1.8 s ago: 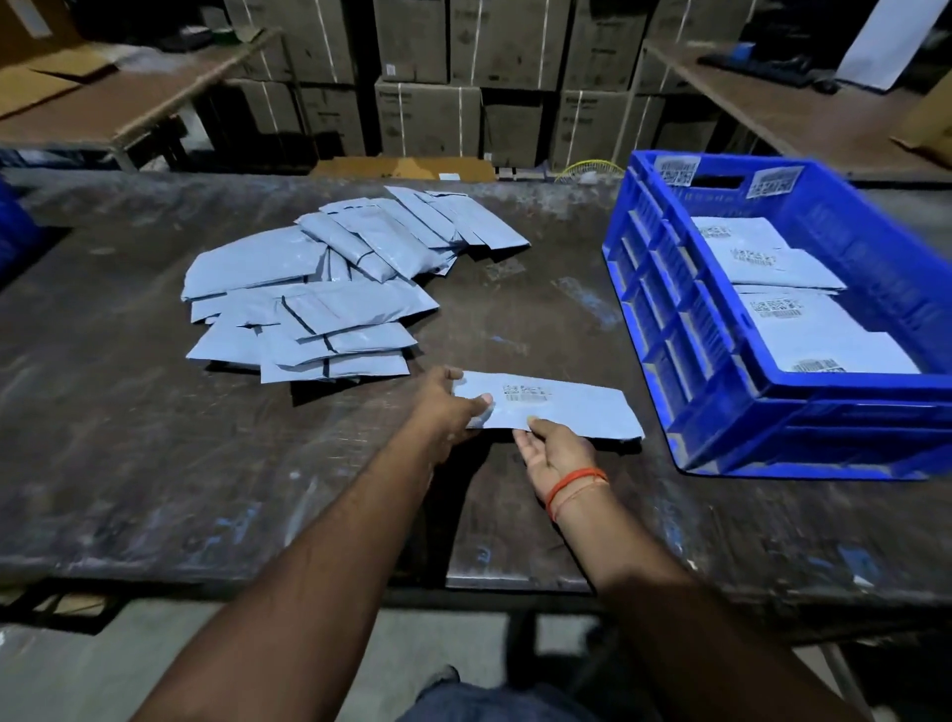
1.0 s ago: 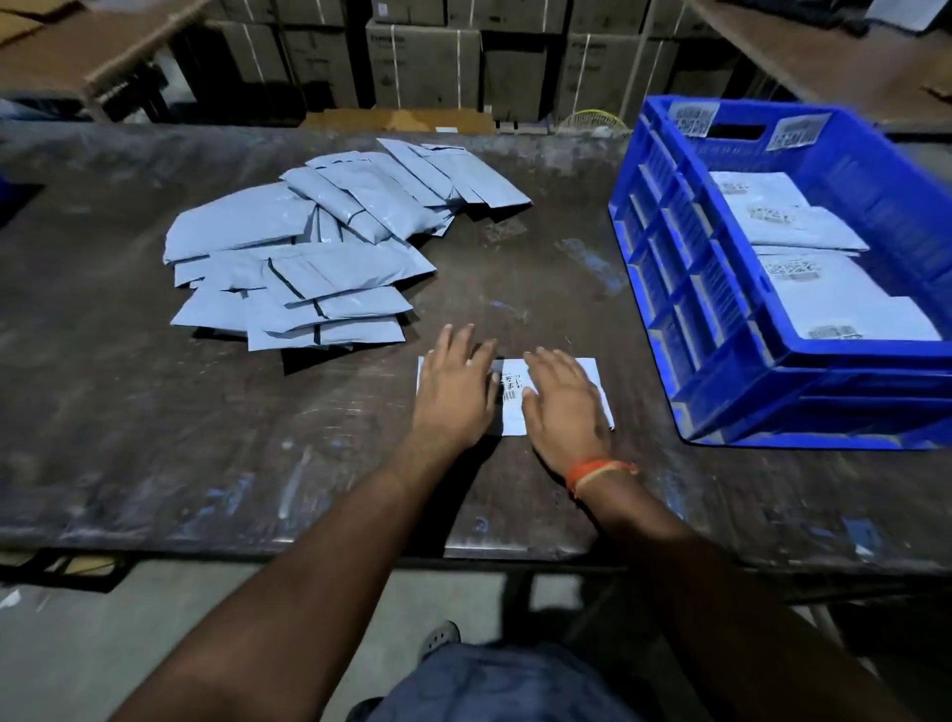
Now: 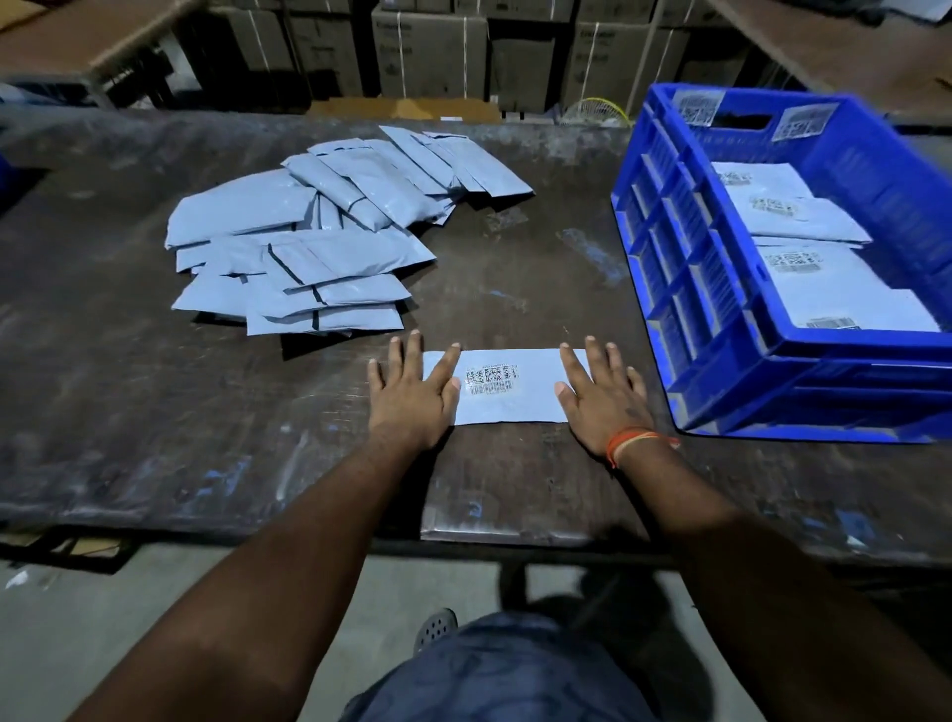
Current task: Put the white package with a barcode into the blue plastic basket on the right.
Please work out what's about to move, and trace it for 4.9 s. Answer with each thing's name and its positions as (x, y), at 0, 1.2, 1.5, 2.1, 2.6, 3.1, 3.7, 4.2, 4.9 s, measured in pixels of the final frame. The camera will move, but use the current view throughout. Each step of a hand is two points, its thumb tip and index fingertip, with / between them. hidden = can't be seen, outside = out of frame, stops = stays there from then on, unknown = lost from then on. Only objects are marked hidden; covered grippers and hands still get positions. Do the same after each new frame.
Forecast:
white barcode package: (506, 386) (549, 203) (703, 144) (824, 130) (753, 172) stops
white barcode package: (338, 256) (338, 256) (338, 256) (338, 256) (338, 256) (338, 256) (338, 256) (360, 261) (472, 308)
left hand: (452, 379)/(451, 344) (460, 200)/(462, 183) (602, 148)/(604, 125) (719, 132)/(741, 126) (696, 146)/(683, 149) (705, 92)/(705, 76) (413, 236)/(399, 211) (352, 280)/(353, 269) (414, 277)/(405, 281)
right hand: (563, 383)/(570, 346) (652, 210)/(644, 193) (816, 157)/(808, 133) (910, 135)/(887, 124) (810, 165)/(801, 166) (800, 104)/(777, 90) (465, 206)/(450, 200) (414, 269)/(394, 248) (531, 259)/(530, 246)

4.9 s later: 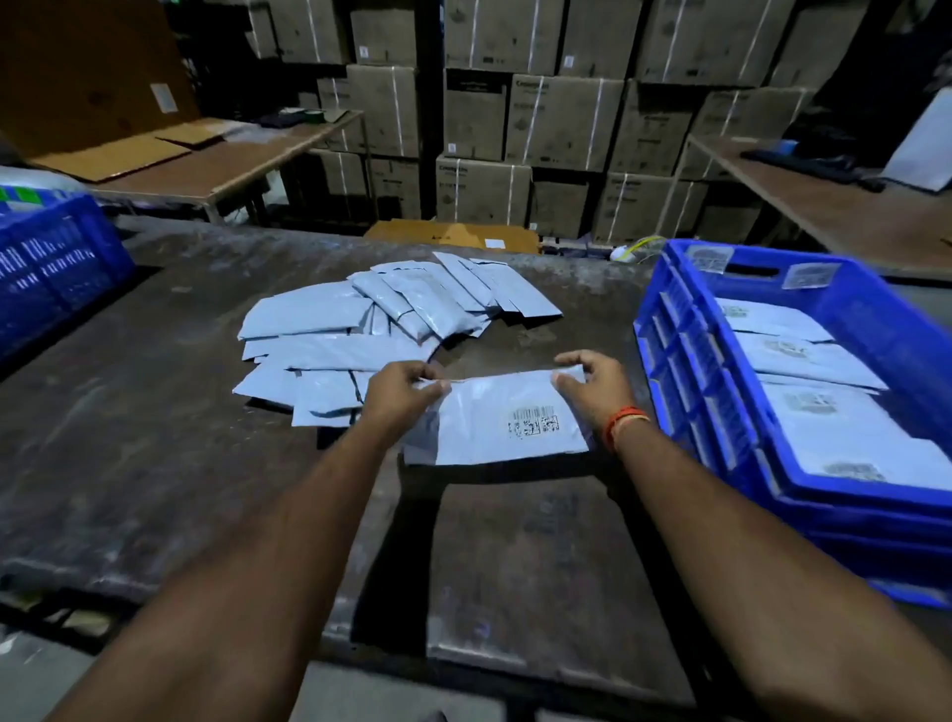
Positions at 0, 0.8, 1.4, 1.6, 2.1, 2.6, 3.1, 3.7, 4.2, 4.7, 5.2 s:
white barcode package: (498, 417) (529, 470) (541, 488) (538, 499) (526, 503) (529, 504) (528, 502) (526, 499) (532, 465) (616, 333) (807, 346)
left hand: (448, 387)/(440, 389) (486, 471)/(461, 469) (551, 535)/(518, 447) (515, 544)/(530, 452) (520, 490)/(515, 452) (504, 502)/(512, 464) (462, 492)/(449, 464) (445, 495)/(440, 485) (440, 450)/(459, 444) (527, 320)/(524, 311) (756, 320)/(764, 314)
right hand: (555, 379)/(555, 368) (583, 511)/(578, 506) (584, 525)/(578, 524) (593, 519)/(585, 517) (544, 493)/(552, 454) (559, 513)/(566, 474) (599, 518)/(620, 481) (601, 530)/(598, 528) (606, 490)/(583, 463) (710, 339)/(693, 322) outside/(937, 349)

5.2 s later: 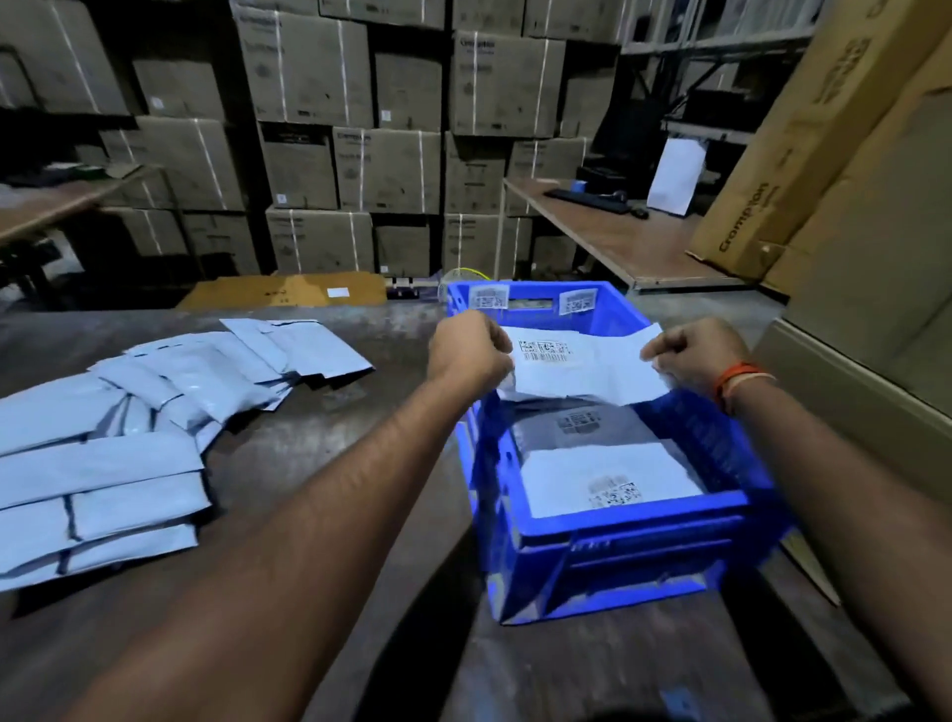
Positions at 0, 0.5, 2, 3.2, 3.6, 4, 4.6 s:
white barcode package: (580, 366) (570, 418) (617, 407) stops
white barcode package with black stripe: (89, 464) (89, 464) (89, 464) (231, 471) (312, 581) (317, 610) (325, 599)
left hand: (500, 362)/(508, 354) (524, 396)/(522, 387) (132, 474)/(151, 436) (115, 463)/(102, 460) (208, 564)/(195, 552) (241, 613)/(238, 572) (225, 596)/(202, 559)
right hand: (664, 366)/(648, 362) (654, 408)/(639, 405) (243, 451)/(229, 441) (304, 446)/(301, 448) (397, 545)/(392, 536) (353, 593)/(358, 538) (346, 641)/(380, 619)

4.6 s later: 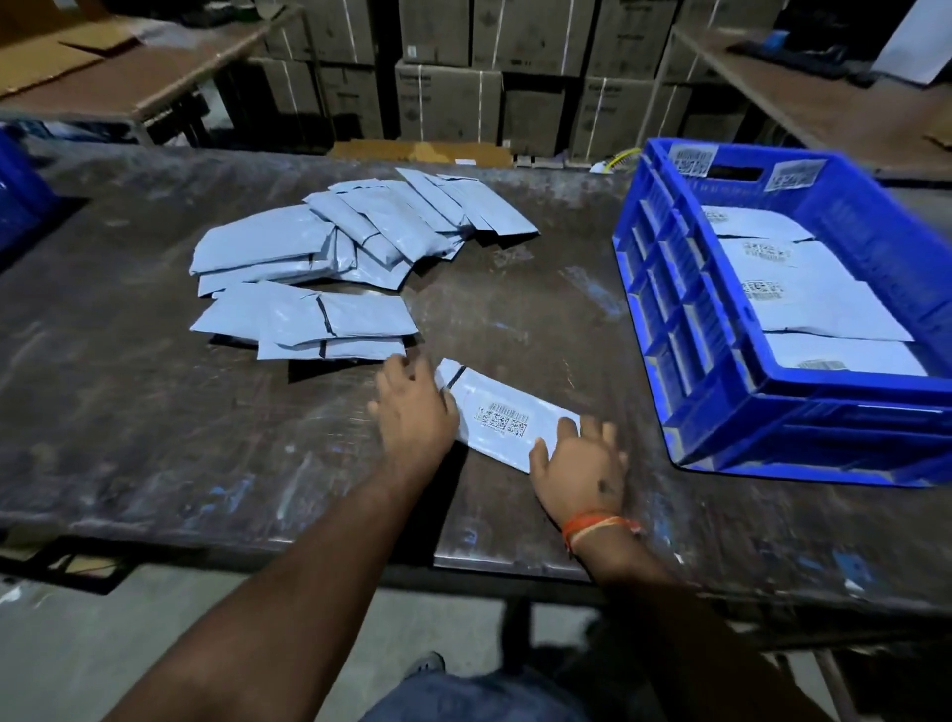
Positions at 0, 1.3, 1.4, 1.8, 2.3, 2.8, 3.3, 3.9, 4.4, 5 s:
white barcode package with black stripe: (506, 420) (532, 432) (530, 433) (530, 431) (525, 430) (529, 430) (532, 432) (523, 332) (653, 239) (852, 332)
left hand: (445, 395)/(424, 364) (487, 464)/(517, 405) (485, 462)/(504, 404) (512, 426)/(505, 386) (486, 426)/(488, 388) (472, 420)/(465, 387) (465, 428)/(474, 406) (460, 330)/(468, 311) (575, 236)/(581, 214) (787, 294)/(797, 284)
right hand: (541, 448)/(563, 441) (579, 448)/(568, 440) (576, 454)/(565, 447) (538, 420)/(544, 381) (558, 432)/(568, 395) (582, 432)/(605, 394) (586, 449)/(585, 418) (593, 345)/(586, 328) (750, 238)/(741, 226) (946, 346)/(942, 339)

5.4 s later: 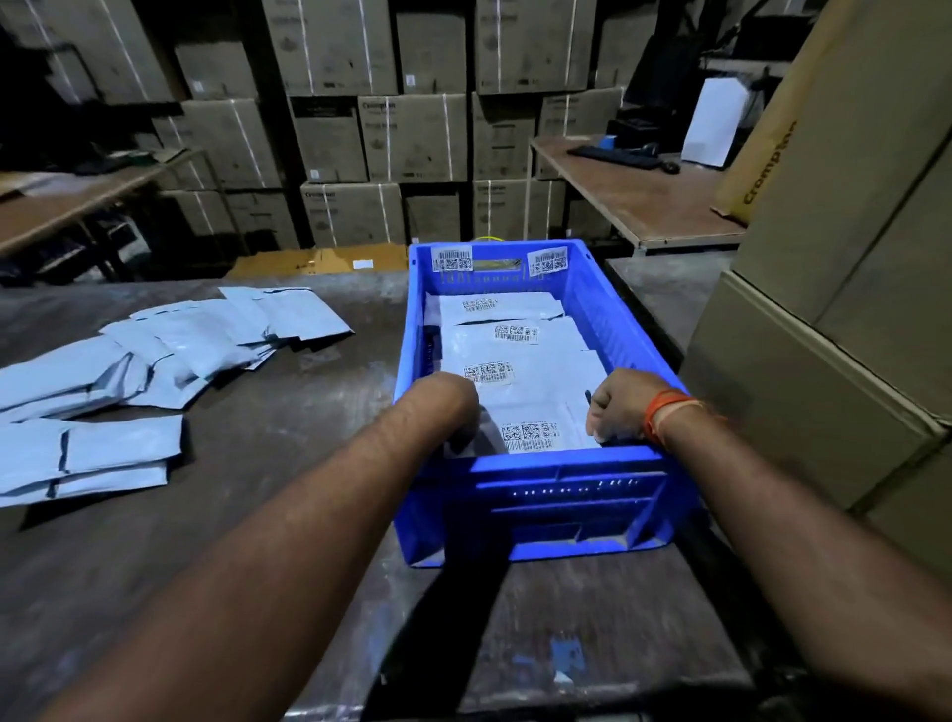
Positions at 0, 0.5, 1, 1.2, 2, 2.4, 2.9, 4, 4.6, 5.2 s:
white barcode package: (82, 447) (82, 447) (82, 447) (82, 447) (98, 428) (200, 467) (247, 514) (237, 497) (262, 505) (277, 507)
left hand: (460, 439)/(457, 429) (440, 351)/(439, 328) (215, 409)/(223, 385) (134, 449)/(154, 410) (49, 434)/(59, 415) (158, 452)/(152, 425) (204, 520)/(203, 488) (276, 531)/(249, 458) (244, 487)/(254, 455) (246, 505)/(259, 469)
right hand: (607, 427)/(600, 433) (523, 350)/(526, 358) (276, 372)/(274, 380) (209, 431)/(208, 426) (166, 431)/(150, 425) (266, 451)/(278, 412) (293, 513)/(312, 475) (293, 516)/(302, 501) (299, 493)/(311, 461) (312, 503)/(332, 463)

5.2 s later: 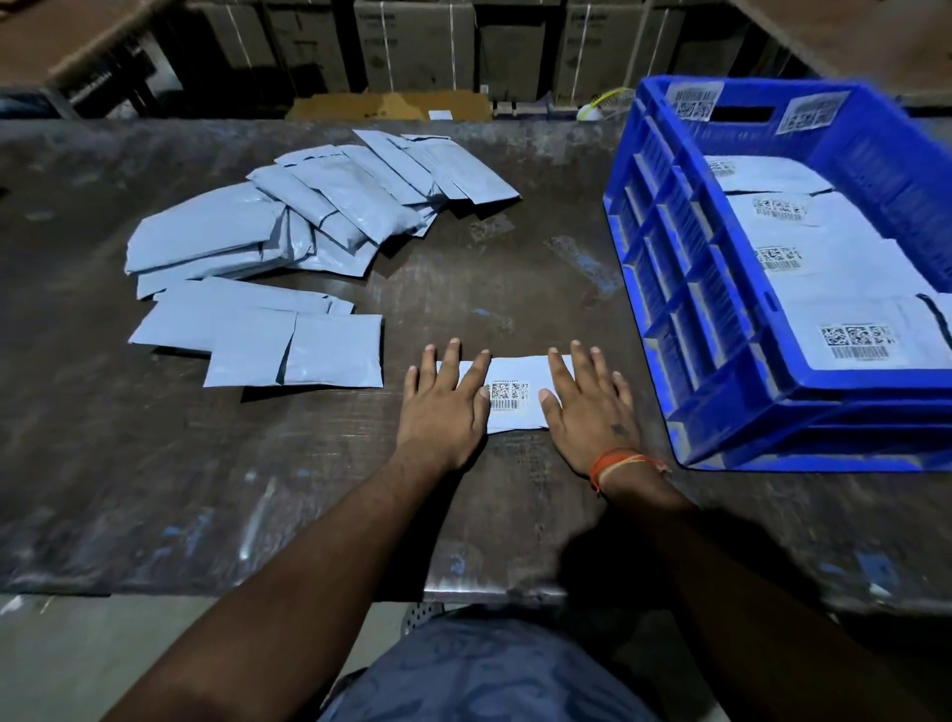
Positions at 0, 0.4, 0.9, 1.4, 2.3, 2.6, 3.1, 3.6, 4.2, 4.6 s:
white barcode package: (513, 393) (510, 392) (498, 347) (641, 156) (779, 144) (759, 163) (741, 158) stops
white barcode package: (295, 350) (295, 350) (295, 350) (295, 350) (295, 350) (295, 350) (295, 350) (295, 350) (312, 360) (401, 315)
left hand: (481, 388)/(481, 351) (467, 393)/(434, 358) (453, 333)/(452, 329) (593, 146)/(569, 134) (711, 144)/(706, 141) (708, 161)/(696, 167) (645, 77)/(660, 52) (339, 272)/(338, 253) (261, 339)/(264, 317) (352, 235)/(362, 247)
right hand: (548, 392)/(558, 350) (552, 394)/(578, 356) (560, 350)/(546, 331) (736, 158)/(724, 145) (839, 148)/(815, 141) (808, 170)/(792, 169) (710, 75)/(691, 65) (396, 268)/(380, 265) (339, 369)/(352, 323) (421, 318)/(402, 321)

